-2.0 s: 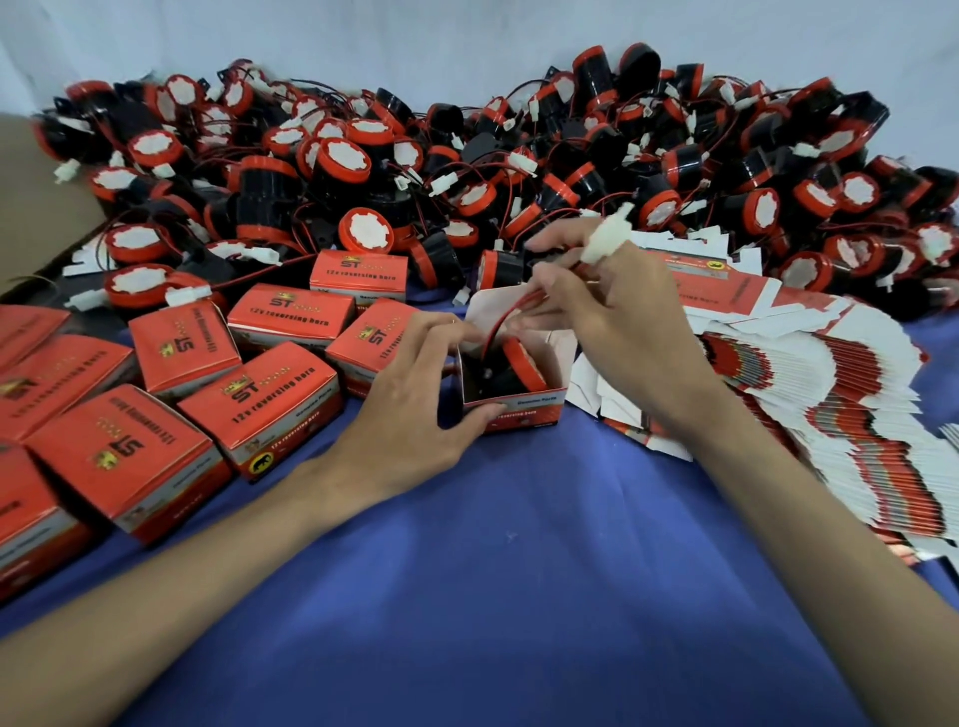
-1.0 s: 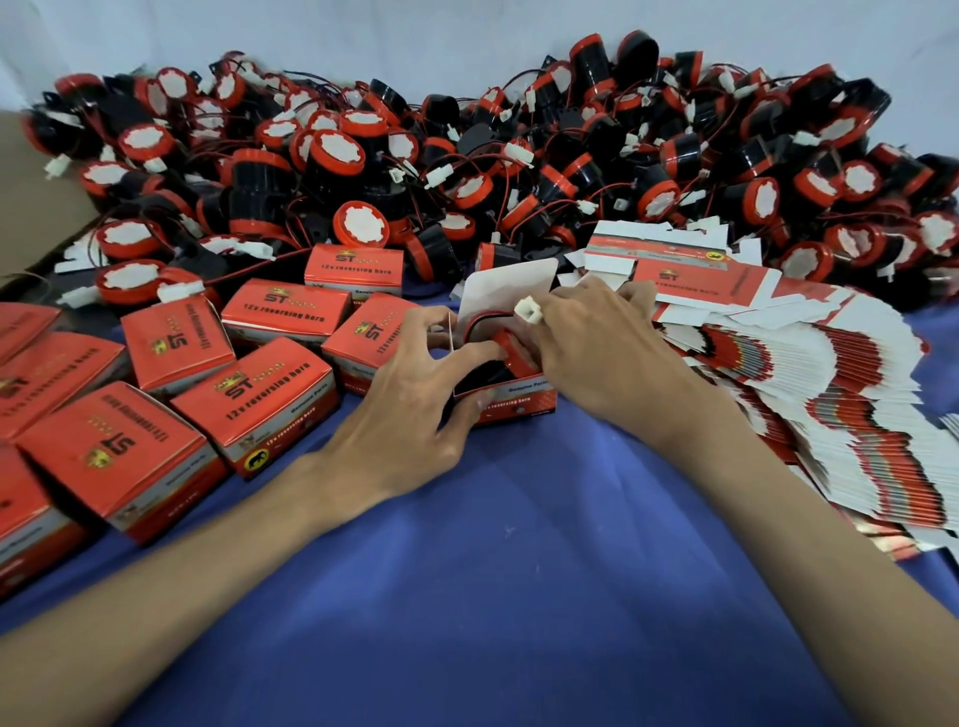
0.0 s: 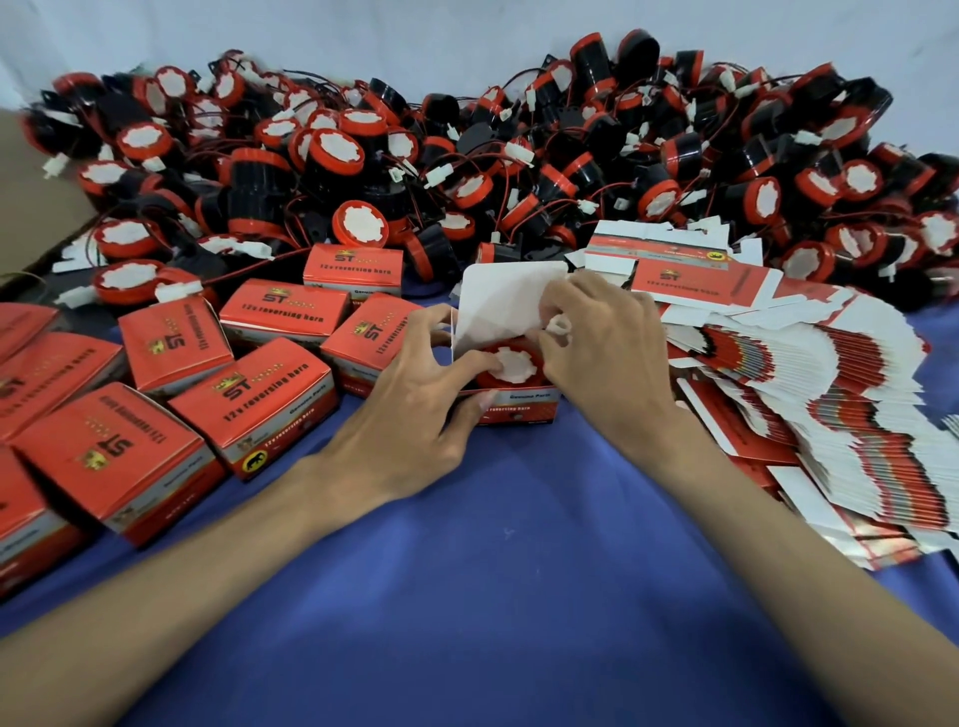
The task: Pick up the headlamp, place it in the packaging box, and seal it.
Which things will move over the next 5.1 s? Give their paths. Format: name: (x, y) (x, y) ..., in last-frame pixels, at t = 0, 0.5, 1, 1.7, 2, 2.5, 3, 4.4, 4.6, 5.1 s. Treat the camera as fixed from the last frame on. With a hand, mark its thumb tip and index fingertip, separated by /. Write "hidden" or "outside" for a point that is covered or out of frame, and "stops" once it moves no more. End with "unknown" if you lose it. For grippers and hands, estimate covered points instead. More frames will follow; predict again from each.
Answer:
left hand: (492, 386)/(500, 355) (485, 392)/(488, 352) (487, 391)/(492, 356) (487, 394)/(478, 373) (488, 391)/(480, 370) (495, 400)/(477, 337) (490, 400)/(475, 348) (482, 367)/(499, 338) (487, 367)/(468, 320) (493, 376)/(501, 339)
right hand: (542, 333)/(551, 322) (530, 322)/(553, 324) (565, 314)/(541, 313) (566, 327)/(551, 341) (546, 332)/(521, 334) (552, 347)/(500, 324) (530, 352)/(546, 364) (551, 384)/(532, 352) (535, 366)/(550, 312) (524, 375)/(525, 331)

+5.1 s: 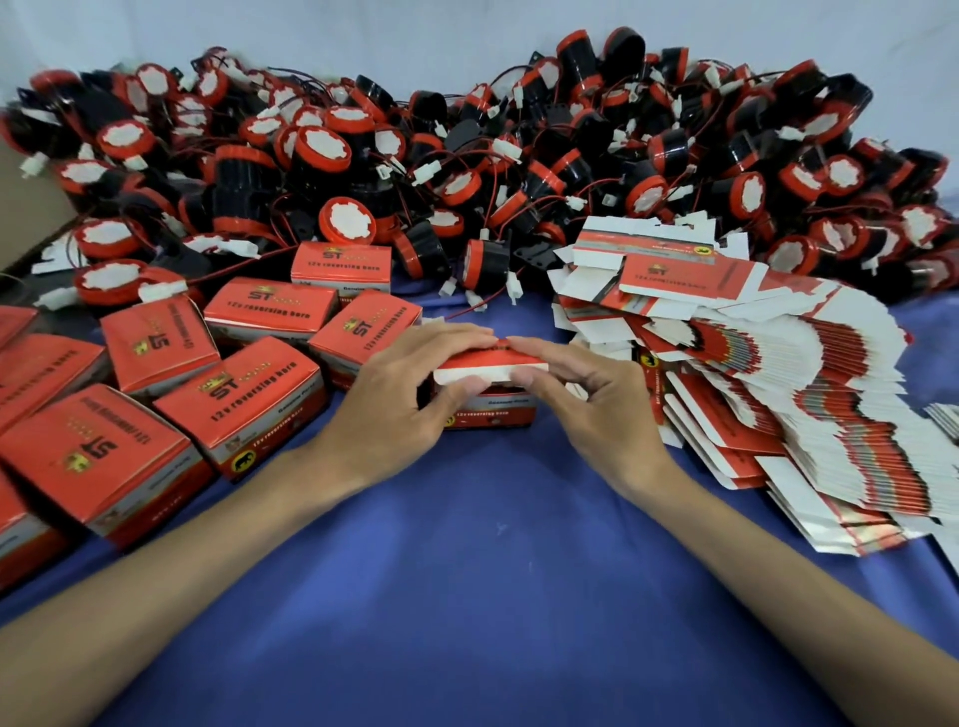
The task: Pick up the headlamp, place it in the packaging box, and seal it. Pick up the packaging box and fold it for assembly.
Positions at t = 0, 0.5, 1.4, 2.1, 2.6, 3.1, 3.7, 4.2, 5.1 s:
red cardboard packaging box: (489, 385) (495, 387) (491, 386) (359, 380) stops
red cardboard packaging box: (673, 268) (673, 268) (673, 268) (485, 316) (509, 321) (524, 350) (500, 356) (476, 356) (502, 388)
left hand: (483, 371)/(491, 334) (481, 383)/(491, 346) (488, 395)/(483, 347) (506, 391)/(512, 359) (498, 354)/(483, 378) (498, 391)/(524, 399) (480, 381)/(473, 294) (540, 431)/(500, 354) unknown
right hand: (514, 369)/(514, 326) (524, 376)/(517, 342) (530, 351)/(523, 343) (575, 330)/(539, 325) (583, 330)/(616, 272) (495, 402)/(532, 321) (548, 329)/(506, 341) (495, 407)/(481, 447) unknown

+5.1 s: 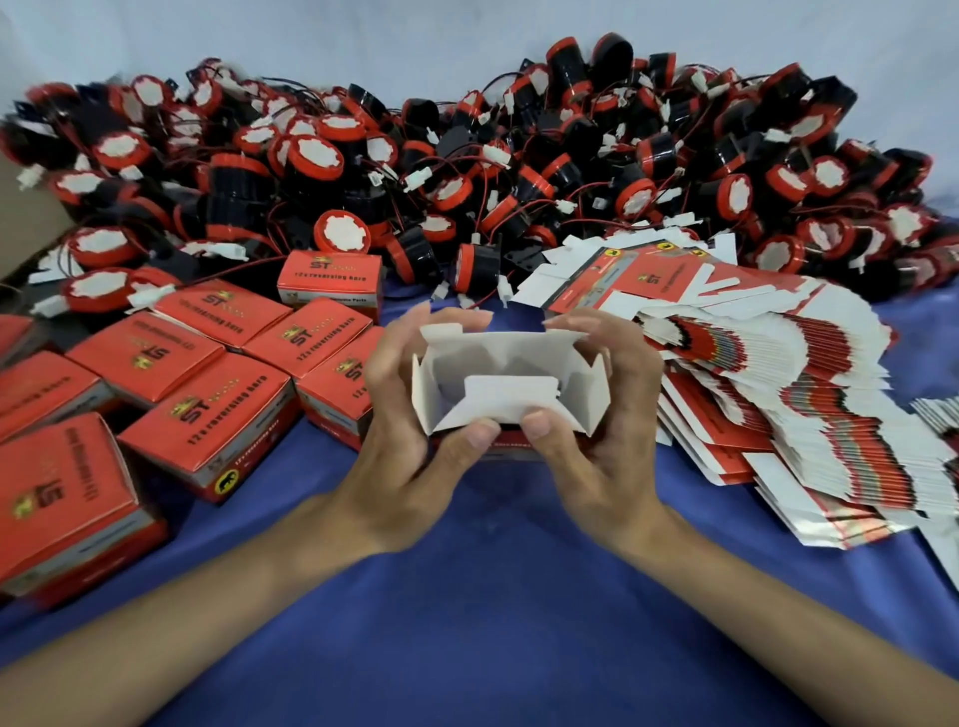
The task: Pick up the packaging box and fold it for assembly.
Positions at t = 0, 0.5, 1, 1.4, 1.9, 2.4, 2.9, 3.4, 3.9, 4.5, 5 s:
red cardboard packaging box: (487, 388) (503, 409) (489, 412) (497, 406) (490, 416) (485, 427) (497, 432) (487, 437) (467, 418) (474, 420) (485, 415)

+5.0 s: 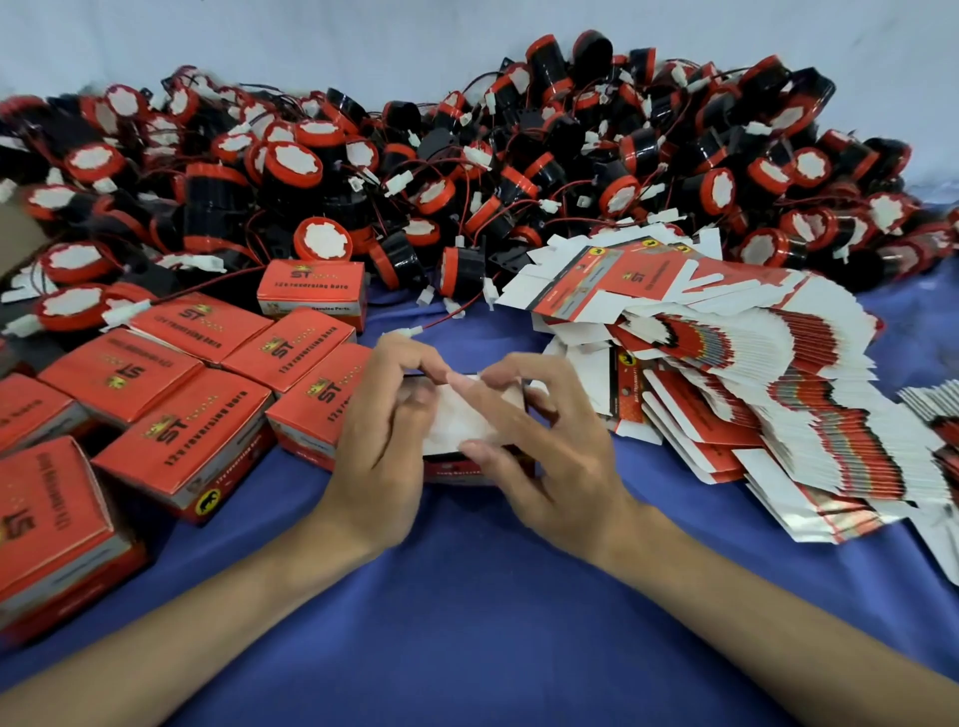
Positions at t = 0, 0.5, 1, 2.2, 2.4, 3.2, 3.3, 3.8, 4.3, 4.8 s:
red cardboard packaging box: (468, 426) (458, 419) (464, 417) (488, 398) (500, 403) (502, 396) (499, 399) (494, 387) (507, 389) (501, 394)
left hand: (425, 381)/(450, 372) (476, 388)/(457, 380) (457, 384)/(434, 418) (476, 450)/(490, 343) (501, 431)/(493, 348) (460, 400)/(456, 388) (453, 399)/(462, 391) (462, 392)/(449, 386) (470, 410)/(455, 360) (475, 414)/(479, 349)
right hand: (466, 415)/(467, 358) (479, 410)/(471, 388) (476, 415)/(468, 405) (487, 418)/(489, 325) (505, 390)/(512, 317) (522, 403)/(513, 321) (515, 415)/(505, 323) (512, 381)/(517, 310) (501, 416)/(523, 330) (507, 416)/(530, 317)

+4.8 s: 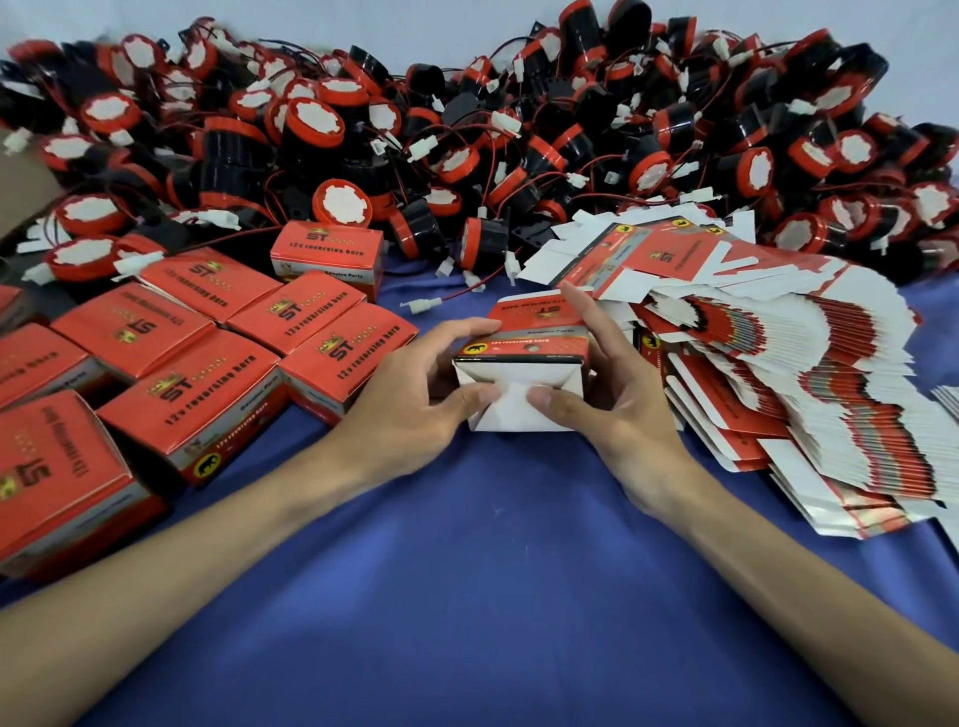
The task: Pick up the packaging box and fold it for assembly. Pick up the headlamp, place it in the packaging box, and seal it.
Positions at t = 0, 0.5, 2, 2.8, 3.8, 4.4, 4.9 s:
red cardboard packaging box: (523, 369) (526, 354) (516, 353) (486, 338) (511, 376) (518, 391) (514, 391)
black and red headlamp with wire: (484, 244) (484, 244) (484, 244) hidden (524, 256) (524, 361) (528, 353)
left hand: (494, 387)/(502, 321) (480, 369)/(469, 286) (494, 382)/(486, 283) (466, 389)/(464, 350) (516, 387)/(495, 296) (517, 407)/(480, 321) (523, 398)/(483, 318)
right hand: (529, 391)/(557, 290) (535, 383)/(554, 293) (493, 421)/(501, 414) (480, 261)/(480, 208) (498, 269)/(523, 197) (522, 299)/(499, 299) (499, 398)/(506, 327)

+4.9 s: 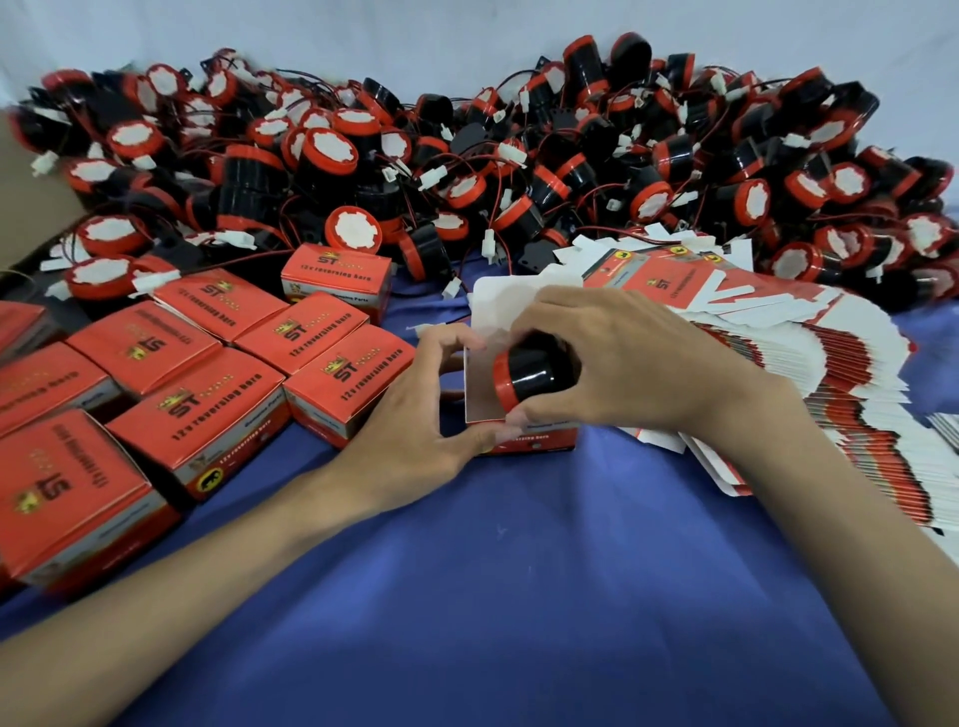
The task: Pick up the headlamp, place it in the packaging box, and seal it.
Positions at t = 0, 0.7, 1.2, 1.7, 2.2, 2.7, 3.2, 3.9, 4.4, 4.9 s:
black and red headlamp with wire: (532, 378) (541, 387) (514, 387) (524, 387) (531, 374) (534, 392) (527, 386) (527, 386) hidden hidden
left hand: (527, 421)/(489, 343) (538, 430)/(503, 347) (532, 433)/(495, 348) (522, 433)/(494, 352) (527, 433)/(499, 341) (537, 434)/(504, 341) (526, 428)/(521, 343) (520, 408)/(502, 316) (507, 387)/(473, 292) (514, 406)/(520, 361)
right hand: (503, 420)/(510, 351) (500, 437)/(504, 341) (516, 389)/(472, 349) (506, 393)/(491, 365) (539, 369)/(543, 361) (580, 379)/(543, 385) (583, 384)/(593, 392) (566, 405)/(573, 347) (590, 319)/(591, 267) (562, 401)/(541, 368)

